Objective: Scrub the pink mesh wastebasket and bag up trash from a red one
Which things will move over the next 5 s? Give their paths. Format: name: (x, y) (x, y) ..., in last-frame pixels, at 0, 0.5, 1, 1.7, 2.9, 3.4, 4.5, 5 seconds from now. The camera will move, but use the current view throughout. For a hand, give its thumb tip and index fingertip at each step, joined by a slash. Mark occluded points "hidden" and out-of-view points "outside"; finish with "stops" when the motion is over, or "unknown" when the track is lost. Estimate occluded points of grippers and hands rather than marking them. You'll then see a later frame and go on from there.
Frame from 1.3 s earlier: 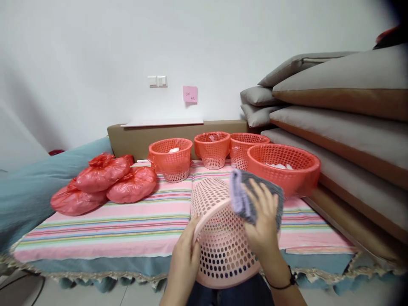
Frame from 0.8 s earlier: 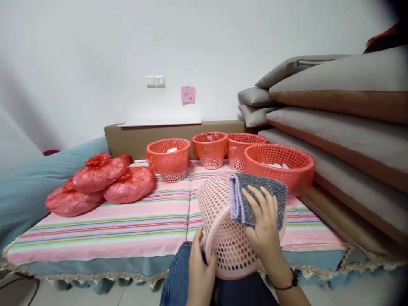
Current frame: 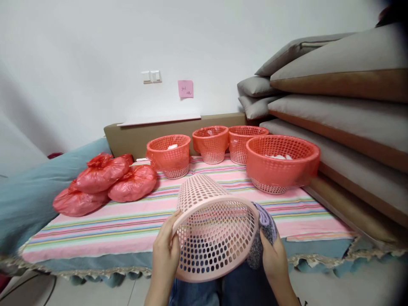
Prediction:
pink mesh wastebasket: (214, 228) (218, 227) (230, 218) (225, 221) (222, 227) (226, 221) (238, 219) (231, 225)
gray cleaning cloth with purple trim: (264, 229) (245, 194) (280, 215) (272, 216) (230, 191) (238, 186) (255, 176) (252, 181)
left hand: (175, 232)/(180, 213) (191, 225)/(197, 203) (199, 236)/(199, 210) (192, 234)/(195, 207) (195, 234)/(198, 205) (204, 238)/(198, 211) (223, 254)/(222, 249) (189, 227)/(191, 226)
right hand: (260, 224)/(262, 215) (238, 213)/(229, 186) (274, 214)/(278, 207) (265, 216)/(273, 204) (232, 214)/(216, 189) (237, 208)/(219, 180) (251, 187)/(241, 165) (263, 192)/(252, 171)

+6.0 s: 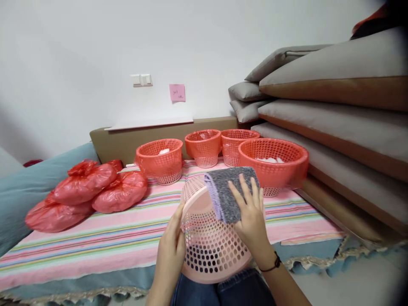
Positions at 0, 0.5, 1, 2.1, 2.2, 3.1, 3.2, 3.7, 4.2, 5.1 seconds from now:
gray cleaning cloth with purple trim: (231, 192) (223, 194) hidden (255, 213) (254, 213) (227, 195) (202, 204) (254, 198) (214, 194) (249, 190)
left hand: (181, 230)/(184, 203) (185, 228)/(191, 201) (179, 232)/(183, 207) (175, 235)/(169, 221) (175, 240)/(172, 224) (180, 237)/(181, 216) (180, 237)/(180, 215) (183, 236)/(186, 212) (175, 223)/(188, 197) (183, 236)/(184, 211)
right hand: (235, 209)/(231, 184) (227, 217)/(208, 186) unknown

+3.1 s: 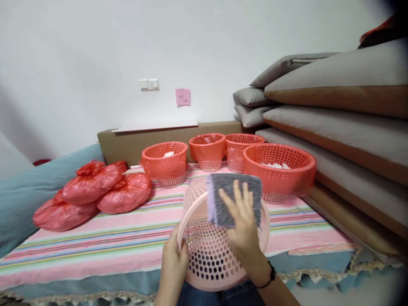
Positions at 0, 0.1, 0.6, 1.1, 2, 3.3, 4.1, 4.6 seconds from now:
pink mesh wastebasket: (218, 235) (224, 236) (220, 232) (214, 240) (220, 230) (223, 229) (210, 227) (217, 234)
gray cleaning cloth with purple trim: (234, 199) (209, 208) (261, 203) (221, 197) (256, 195) (253, 193) (253, 208) (241, 198)
left hand: (185, 240)/(186, 218) (185, 240)/(185, 218) (188, 239)/(191, 215) (181, 225)/(194, 200) (188, 239)/(189, 214) (188, 240)/(190, 215) (180, 244)/(175, 225) (185, 245)/(191, 215)
right hand: (232, 223)/(221, 193) (214, 227)/(191, 206) (257, 222)/(262, 194) (227, 221)/(203, 191) (255, 216)/(251, 186) (259, 210)/(257, 181) (253, 211)/(252, 193) (245, 223)/(230, 191)

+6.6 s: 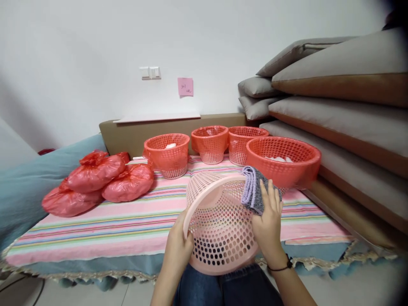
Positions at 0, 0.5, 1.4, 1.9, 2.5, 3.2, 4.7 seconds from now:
gray cleaning cloth with purple trim: (257, 190) (215, 192) (258, 187) (258, 180) (259, 193) (256, 187) (269, 205)
left hand: (188, 234)/(194, 206) (192, 226)/(196, 201) (196, 228)/(185, 215) (202, 234)/(200, 210) (187, 230)/(193, 203) (191, 229)/(198, 201) (191, 232)/(186, 216)
right hand: (256, 208)/(260, 179) (211, 204)/(192, 188) (264, 193)/(262, 176) (254, 198)/(249, 170) (262, 209)/(269, 180) (254, 209)/(253, 177) (267, 203)/(272, 190)

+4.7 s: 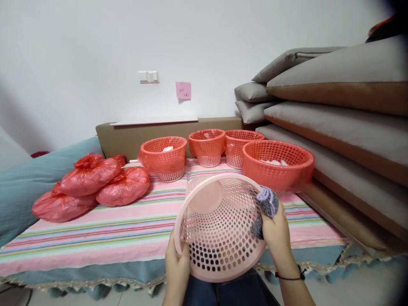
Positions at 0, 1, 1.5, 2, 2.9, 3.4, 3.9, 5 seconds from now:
pink mesh wastebasket: (220, 225) (228, 229) (230, 228) (221, 228) (211, 203) (208, 179) (208, 178) (207, 174)
gray cleaning cloth with purple trim: (265, 208) (233, 195) (209, 211) (186, 266) (249, 224) (250, 188) (230, 165) (192, 189)
left hand: (187, 238)/(182, 220) (196, 234)/(197, 209) (172, 227)/(171, 202) (193, 193)/(200, 179) (183, 183)/(180, 167) (184, 184)/(180, 171) (189, 178)/(185, 171) (178, 181)/(178, 176)
right hand: (263, 206)/(267, 194) (232, 215)/(217, 184) (200, 231)/(183, 210) (182, 290)/(158, 276) (244, 230)/(251, 210) (242, 190)/(249, 181) (224, 173)/(226, 160) (197, 201)/(187, 180)

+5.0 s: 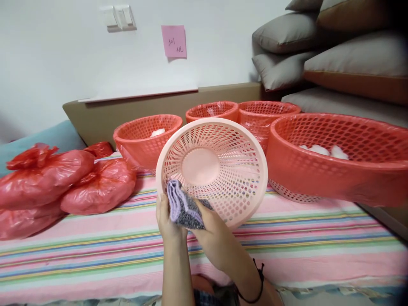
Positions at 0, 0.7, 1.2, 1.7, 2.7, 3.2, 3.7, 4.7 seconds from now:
pink mesh wastebasket: (212, 175) (229, 196) (243, 211) (236, 198) (211, 175) hidden hidden (248, 202)
gray cleaning cloth with purple trim: (186, 208) (215, 186) (215, 189) (200, 192) (202, 230) (200, 226) (203, 212) (229, 189)
left hand: (163, 191)/(165, 180) (174, 197)/(175, 184) (182, 210)/(185, 197) (181, 197)/(180, 186) (158, 191)/(162, 181) unknown
right hand: (197, 232)/(178, 192) (213, 182)/(210, 171) (200, 189)/(201, 176) (194, 199)/(192, 182) (212, 240)/(182, 230) (207, 232)/(179, 226) (203, 220)/(182, 203) (228, 182)/(228, 173)

